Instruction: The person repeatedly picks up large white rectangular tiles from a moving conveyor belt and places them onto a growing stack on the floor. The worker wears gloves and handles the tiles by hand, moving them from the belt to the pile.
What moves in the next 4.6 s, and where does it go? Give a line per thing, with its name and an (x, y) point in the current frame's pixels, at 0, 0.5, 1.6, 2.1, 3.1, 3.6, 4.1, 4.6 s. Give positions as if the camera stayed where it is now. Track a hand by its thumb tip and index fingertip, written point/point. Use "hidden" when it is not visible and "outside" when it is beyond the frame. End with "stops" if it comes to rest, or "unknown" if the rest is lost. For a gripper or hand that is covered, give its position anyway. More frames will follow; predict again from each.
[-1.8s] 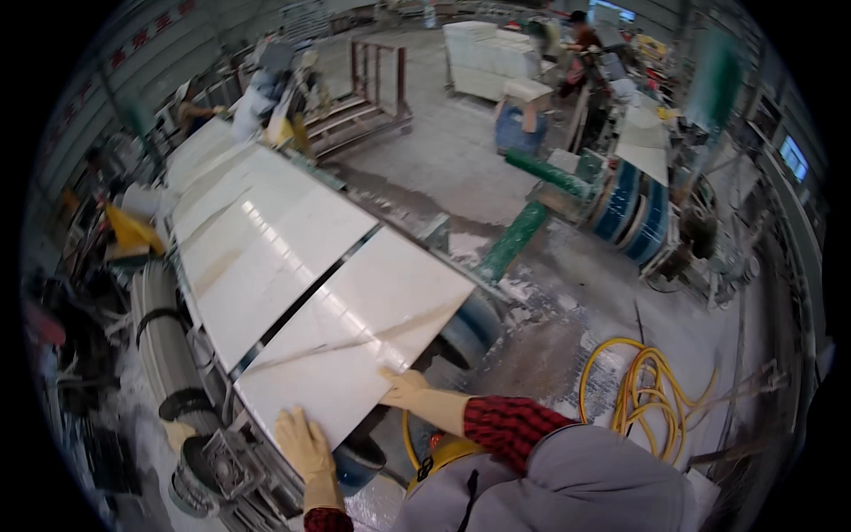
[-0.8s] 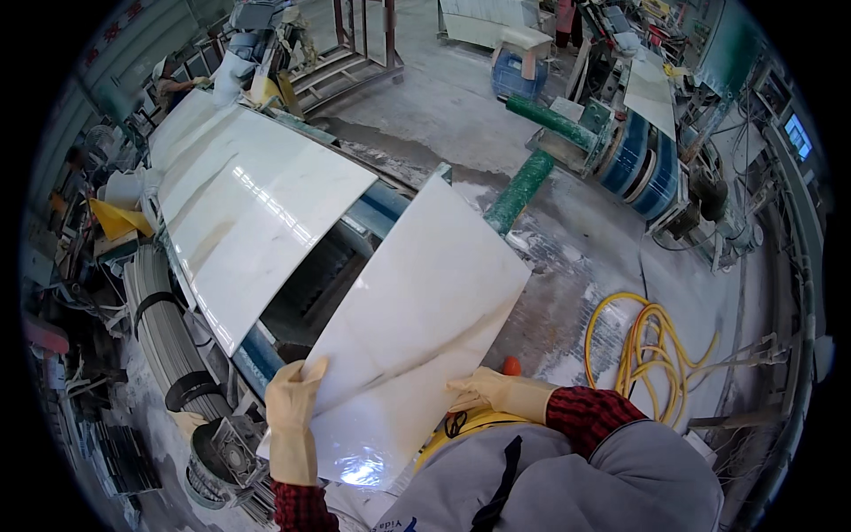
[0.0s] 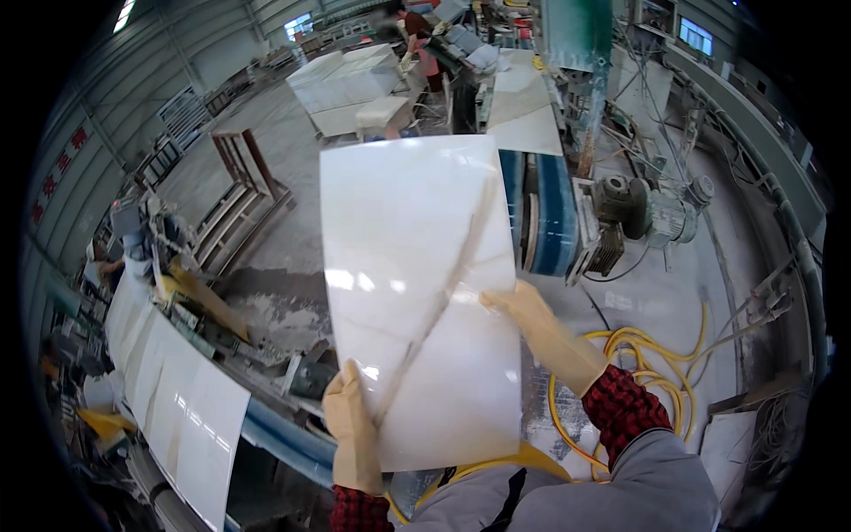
white marble tile with diagonal brown vein: (423, 295) (512, 290) (519, 214) (522, 217) (526, 193) (522, 188) (522, 218) (516, 206)
left hand: (345, 363)/(359, 368) (448, 298)/(443, 313) (471, 235)/(466, 257) (473, 232)/(468, 254) (516, 217)/(512, 197) (516, 210)/(514, 192) (443, 266)/(433, 253) (456, 448)/(450, 444)
right hand: (481, 299)/(479, 294) (550, 272)/(551, 279) (562, 259)/(560, 269) (563, 249)/(562, 265) (532, 224)/(537, 202) (533, 223)/(538, 199) (529, 215)/(534, 191) (509, 232)/(504, 213)

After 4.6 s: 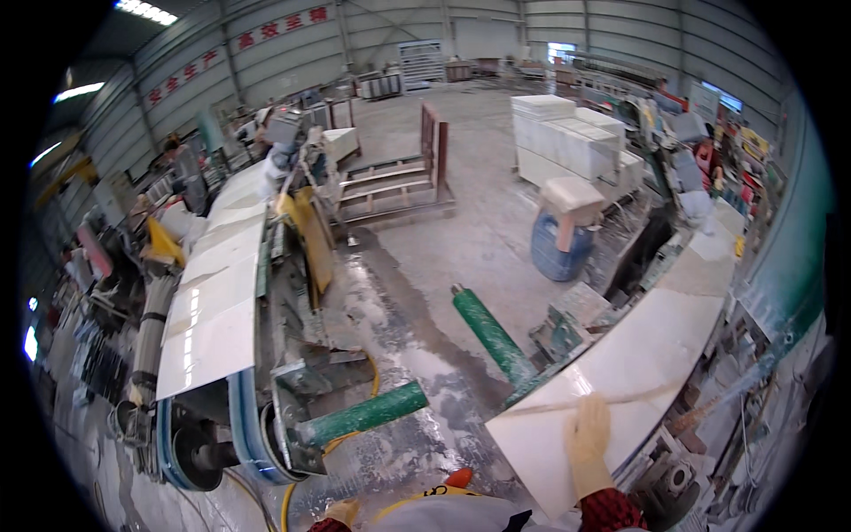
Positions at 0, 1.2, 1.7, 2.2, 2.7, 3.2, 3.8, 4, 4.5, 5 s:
white marble tile with diagonal brown vein: (598, 399) (606, 402) (601, 405) (620, 376) stops
plain white marble tile: (209, 339) (209, 339) (209, 339) (209, 339) (209, 339) (209, 339) (221, 360) (208, 361) (215, 364) (215, 370)
left hand: (358, 511)/(359, 504) (395, 478)/(395, 471) (367, 514)/(369, 511) outside outside outside (182, 432)/(176, 421) (184, 409)/(177, 398) (187, 409)/(181, 397) (187, 414)/(182, 404)
right hand: (567, 420)/(581, 399) (552, 494)/(557, 472) (543, 504)/(546, 484) (403, 507)/(397, 492) (289, 464)/(283, 449) (273, 391)/(270, 375) (291, 385)/(291, 369) (277, 379)/(277, 371) (281, 381)/(286, 374) (270, 384)/(271, 372)

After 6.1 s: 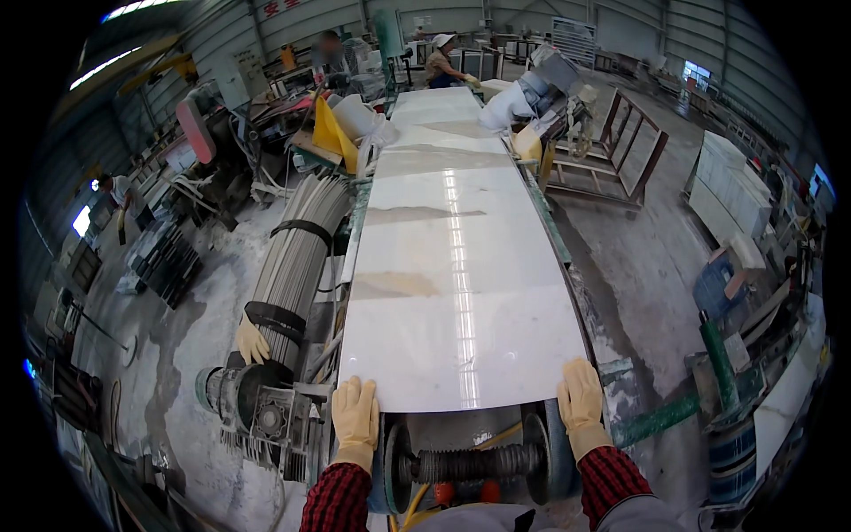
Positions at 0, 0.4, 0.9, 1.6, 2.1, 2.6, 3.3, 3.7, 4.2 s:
plain white marble tile: (461, 350) (463, 352) (463, 355) (462, 357) (465, 361) (463, 362) (464, 366) stops
left hand: (375, 401)/(372, 384) (374, 403)/(372, 385) (373, 406)/(370, 387) (374, 408)/(371, 390) (373, 409)/(370, 392) (373, 412)/(370, 394) (373, 415)/(370, 397) stops
right hand: (563, 382)/(565, 369) (562, 384)/(566, 370) (562, 387)/(566, 372) (563, 389)/(566, 374) (564, 391)/(567, 377) (565, 393)/(567, 379) (566, 396)/(568, 381) stops

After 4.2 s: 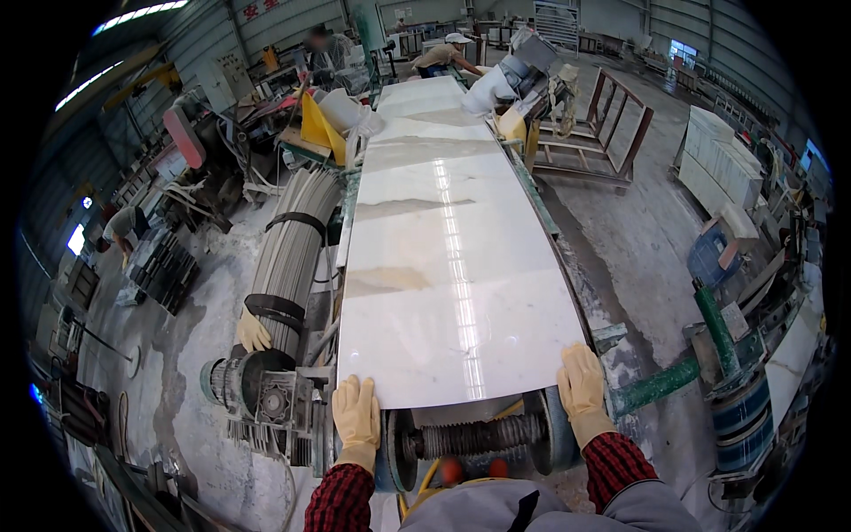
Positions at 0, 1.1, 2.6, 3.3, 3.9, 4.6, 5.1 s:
plain white marble tile: (460, 342) (461, 347) (461, 353) (461, 357) (461, 360) (462, 364) (463, 367)
left hand: (375, 399)/(370, 381) (375, 405)/(370, 387) (376, 411)/(371, 394) (375, 415)/(371, 399) (375, 418)/(370, 402) (374, 422)/(371, 406) (374, 425)/(370, 409)
right hand: (563, 368)/(565, 353) (565, 374)/(566, 360) (566, 380)/(569, 367) (568, 383)/(570, 371) (568, 386)/(570, 374) (570, 390)/(571, 377) (569, 393)/(572, 378)

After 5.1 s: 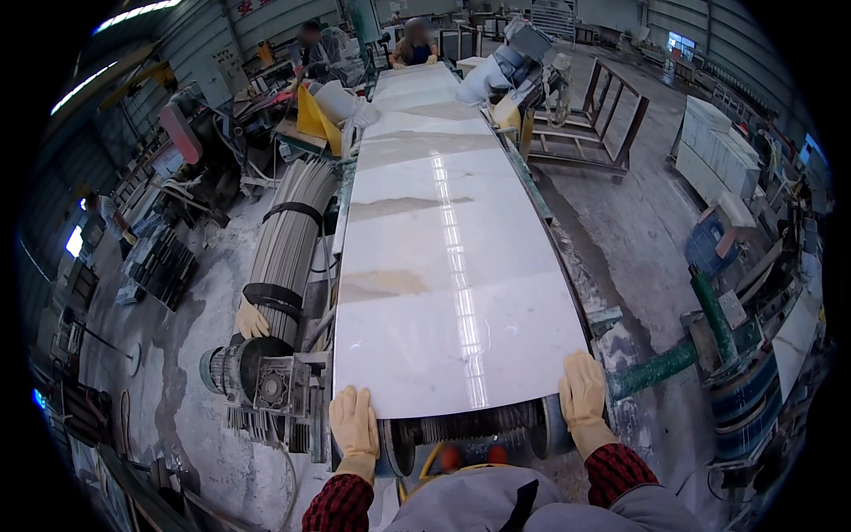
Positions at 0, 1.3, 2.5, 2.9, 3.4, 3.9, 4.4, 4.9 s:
plain white marble tile: (459, 350) (458, 356) (460, 359) (461, 387) (467, 418) (483, 407) (574, 389) (733, 380)
left hand: (371, 409)/(367, 393) (370, 393)/(364, 371) (371, 409)/(368, 388) (375, 443)/(372, 423) (371, 406)/(372, 384) (430, 359)/(417, 353) (461, 358)/(435, 366) (670, 361)/(665, 373)
right hand: (565, 376)/(567, 361) (544, 339)/(548, 316) (495, 403)/(490, 399) (512, 425)/(504, 423) (511, 464)/(496, 463) (480, 459)/(472, 463) (548, 456)/(539, 450) (746, 420)/(738, 420)

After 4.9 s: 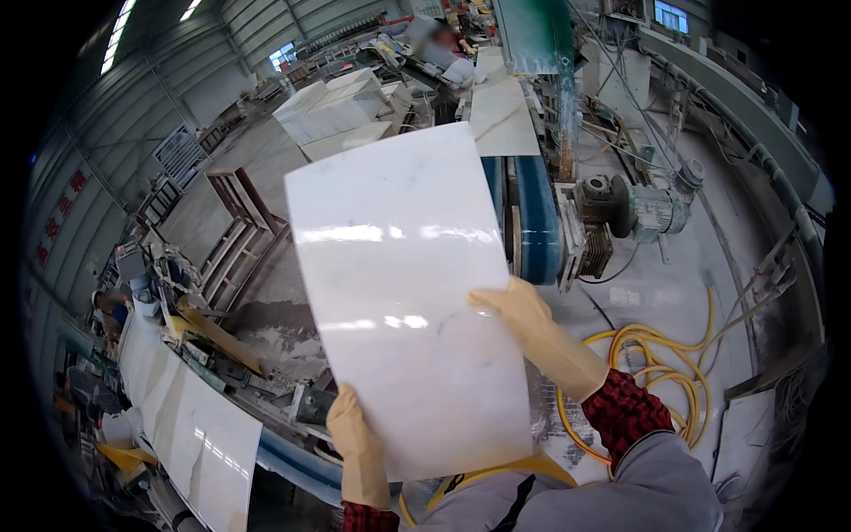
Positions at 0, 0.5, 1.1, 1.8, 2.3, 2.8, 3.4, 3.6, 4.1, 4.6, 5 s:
plain white marble tile: (410, 303) (503, 287) (505, 236) (504, 215) (504, 203) (503, 207) (495, 202) (493, 201) (497, 203) (503, 197) (503, 197)
left hand: (337, 385)/(359, 383) (439, 309)/(441, 325) (455, 263)/(461, 280) (456, 261)/(455, 262) (463, 227)/(457, 219) (488, 230)/(488, 212) (412, 298)/(403, 281) (412, 307)/(401, 290) (406, 377)/(388, 363) (417, 466)/(394, 458) (419, 526)/(404, 524)
right hand: (468, 299)/(472, 301) (546, 291)/(544, 268) (565, 260)/(561, 262) (550, 270)/(555, 291) (551, 267)/(553, 286) (552, 264)/(552, 282) (492, 276)/(487, 254) (466, 271)/(458, 251) (512, 264)/(503, 249) (560, 259)/(556, 245) (523, 370)/(528, 361)

